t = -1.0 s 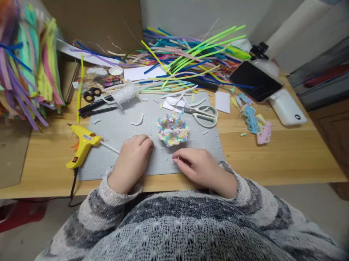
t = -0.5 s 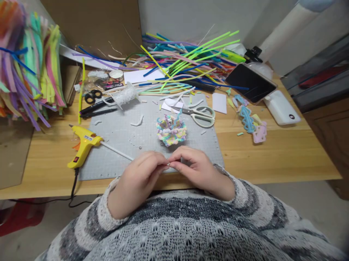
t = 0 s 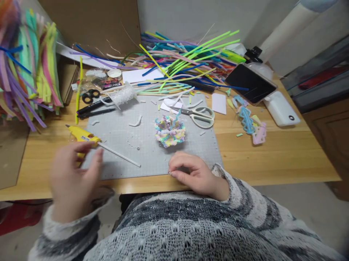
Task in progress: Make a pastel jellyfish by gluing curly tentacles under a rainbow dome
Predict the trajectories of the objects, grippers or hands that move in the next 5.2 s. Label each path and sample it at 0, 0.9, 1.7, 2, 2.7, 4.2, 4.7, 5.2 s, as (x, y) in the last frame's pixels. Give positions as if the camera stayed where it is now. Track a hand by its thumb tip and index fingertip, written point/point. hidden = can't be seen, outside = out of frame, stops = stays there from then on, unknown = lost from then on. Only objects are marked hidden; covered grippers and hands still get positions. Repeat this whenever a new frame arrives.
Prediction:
yellow hot glue gun: (83, 138) hidden (143, 169) (142, 169) (141, 171) hidden (82, 143) (82, 143)
small clear bead: (170, 172) (172, 167) (181, 154) (181, 157) (181, 160) (189, 149) (172, 156) (191, 138)
right hand: (171, 173)/(170, 176) (174, 167)/(174, 169) (183, 155)/(182, 156) (183, 156)/(183, 158) (182, 158)/(184, 162) (190, 149)/(190, 152) (176, 158)/(175, 162) (192, 138)/(195, 141)

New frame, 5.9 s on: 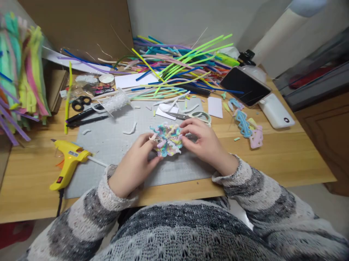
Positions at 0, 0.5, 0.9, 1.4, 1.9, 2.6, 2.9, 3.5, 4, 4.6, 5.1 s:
left hand: (160, 155)/(162, 144) (161, 156)/(161, 149) (161, 156)/(161, 149) (160, 156)/(161, 148) (160, 156)/(161, 148) (160, 155)/(161, 148) (161, 155)/(162, 148) (161, 156)/(161, 148) (160, 154)/(160, 147) (161, 154)/(160, 146) (153, 148)/(150, 138)
right hand: (182, 137)/(182, 139) (179, 138)/(177, 139) (176, 138)/(175, 140) (176, 137)/(172, 139) (175, 138)/(172, 139) (174, 137)/(171, 139) (174, 137)/(171, 139) (179, 136)/(176, 136) (182, 130)/(180, 130) (178, 124)/(179, 123) (173, 167)/(170, 166)

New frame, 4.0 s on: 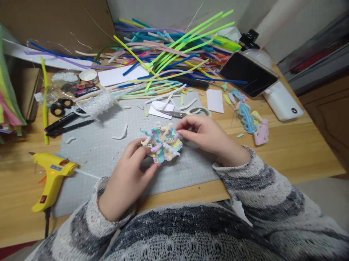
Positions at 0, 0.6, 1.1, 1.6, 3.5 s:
yellow hot glue gun: (56, 169) (56, 169) (56, 169) (56, 169) (23, 189)
left hand: (156, 161)/(155, 153) (157, 161)/(155, 152) (147, 157)/(142, 145) (152, 163)/(154, 162) (23, 214)/(56, 199)
right hand: (178, 132)/(177, 132) (174, 126)/(175, 123) (170, 176)/(167, 174) (163, 171)/(162, 163) (168, 192)/(170, 188)

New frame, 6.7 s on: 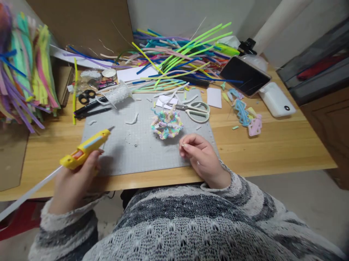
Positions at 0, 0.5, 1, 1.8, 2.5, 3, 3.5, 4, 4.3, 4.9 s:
yellow hot glue gun: (86, 150) (78, 139) stops
pastel pipe-cleaner jellyfish: (166, 124) (166, 124) (166, 124) (165, 134) (164, 138) stops
small clear bead: (183, 145) (165, 149) (180, 146) (183, 129) hidden hidden hidden hidden hidden hidden
left hand: (102, 152)/(101, 157) (87, 149)/(75, 143) (132, 161)/(130, 137) (152, 144)/(154, 142) (152, 147)/(154, 145) stops
right hand: (182, 147)/(183, 149) (168, 150)/(167, 154) (182, 147)/(182, 150) (185, 129)/(185, 131) (175, 137)/(172, 137) (172, 137)/(168, 137) stops

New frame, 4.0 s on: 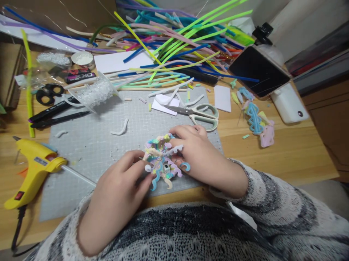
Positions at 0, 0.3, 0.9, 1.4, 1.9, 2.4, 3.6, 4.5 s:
left hand: (149, 172)/(150, 168) (150, 173)/(150, 169) (150, 172)/(151, 167) (150, 172)/(152, 167) (148, 173)/(150, 162) (123, 174)/(128, 163) (149, 203)/(150, 205) (173, 229)/(180, 230)
right hand: (175, 151)/(166, 151) (176, 151)/(168, 152) (174, 150)/(168, 154) (172, 151)/(167, 154) (183, 153)/(175, 147) (214, 171)/(210, 171) (176, 221)/(169, 211) (174, 234)/(173, 231)

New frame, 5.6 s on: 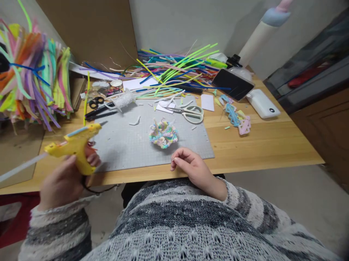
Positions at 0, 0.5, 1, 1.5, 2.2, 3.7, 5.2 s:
yellow hot glue gun: hidden (130, 177) (132, 177) (132, 178) (132, 178) (87, 137) (87, 137)
small clear bead: (174, 160) (173, 163) (172, 165) (172, 166) (172, 167) (178, 158) (187, 137)
right hand: (174, 159)/(174, 161) (174, 164)/(175, 166) (172, 166)/(175, 169) (172, 167)/(174, 169) (171, 167)/(174, 170) (179, 157)/(180, 161) (187, 136)/(187, 139)

